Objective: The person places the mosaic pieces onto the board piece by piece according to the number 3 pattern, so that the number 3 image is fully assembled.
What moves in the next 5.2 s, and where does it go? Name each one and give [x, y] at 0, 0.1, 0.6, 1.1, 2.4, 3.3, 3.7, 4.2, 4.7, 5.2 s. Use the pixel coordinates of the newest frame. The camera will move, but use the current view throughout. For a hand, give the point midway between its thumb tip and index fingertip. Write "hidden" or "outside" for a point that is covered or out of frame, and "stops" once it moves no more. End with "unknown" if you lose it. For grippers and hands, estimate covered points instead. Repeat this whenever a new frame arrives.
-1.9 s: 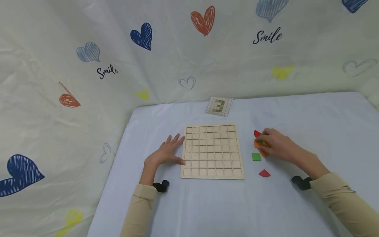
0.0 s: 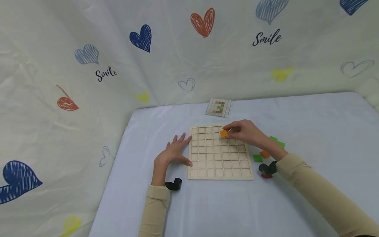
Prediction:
orange square tile: [224, 134] [222, 133] [214, 134] [208, 135] stops
right hand: [230, 134] [228, 133] [220, 134] [214, 135] [222, 136] [243, 137] [255, 138] [266, 139] stops

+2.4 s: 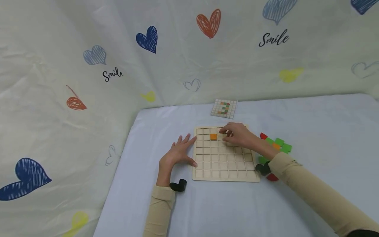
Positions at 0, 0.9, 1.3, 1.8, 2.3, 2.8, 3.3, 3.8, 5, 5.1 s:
green square tile: [269, 141] hidden hidden [268, 141] [268, 141] [267, 142] [257, 140] [244, 135] [224, 135] [223, 135]
right hand: [227, 137] [249, 139] [261, 139] [272, 141] [273, 143] [271, 143] [263, 139] [252, 136] [230, 134] [229, 135]

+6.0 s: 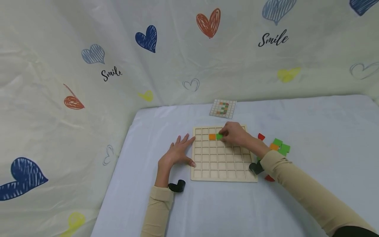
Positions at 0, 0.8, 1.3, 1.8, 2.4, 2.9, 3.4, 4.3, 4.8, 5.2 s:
red quarter-circle tile: [261, 136] [261, 136] [261, 136] [261, 136] [261, 136] [261, 136] [260, 135] [250, 134] [237, 136] [231, 136]
right hand: [226, 137] [237, 137] [250, 138] [265, 140] [277, 145] [278, 142] [265, 138] [254, 135] [242, 134] [235, 134]

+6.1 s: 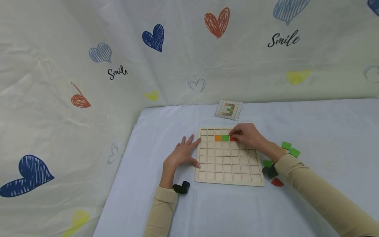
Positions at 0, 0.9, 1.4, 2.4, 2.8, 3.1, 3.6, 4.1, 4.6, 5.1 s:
green square tile: [287, 145] hidden hidden [286, 145] [286, 145] [284, 145] [277, 142] [266, 141] [255, 142] [245, 142]
right hand: [237, 136] [253, 138] [274, 141] [290, 148] [290, 146] [289, 145] [284, 143] [274, 143] [261, 143] [252, 144]

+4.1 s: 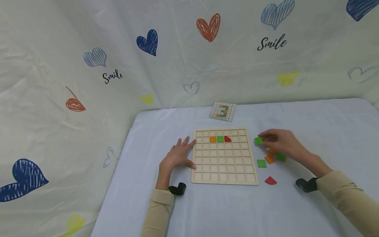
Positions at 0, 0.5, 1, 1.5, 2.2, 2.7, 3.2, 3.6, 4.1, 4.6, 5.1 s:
green square tile: [259, 141] [248, 142] [239, 142] [232, 144] [229, 145] stops
right hand: [267, 142] [255, 143] [246, 143] [238, 145] [235, 146] [244, 146] [257, 150] [265, 158] [265, 163] [265, 165] [274, 161]

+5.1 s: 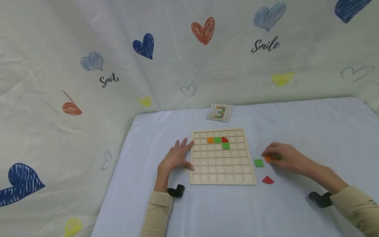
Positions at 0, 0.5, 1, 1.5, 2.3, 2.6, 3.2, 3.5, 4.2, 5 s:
orange square tile: [268, 159] [268, 158] [263, 157] [254, 151] [237, 149] [231, 151] [226, 153] stops
right hand: [271, 161] [271, 160] [267, 156] [259, 152] [243, 150] [237, 151] [232, 154] [232, 154] [239, 153] [261, 160]

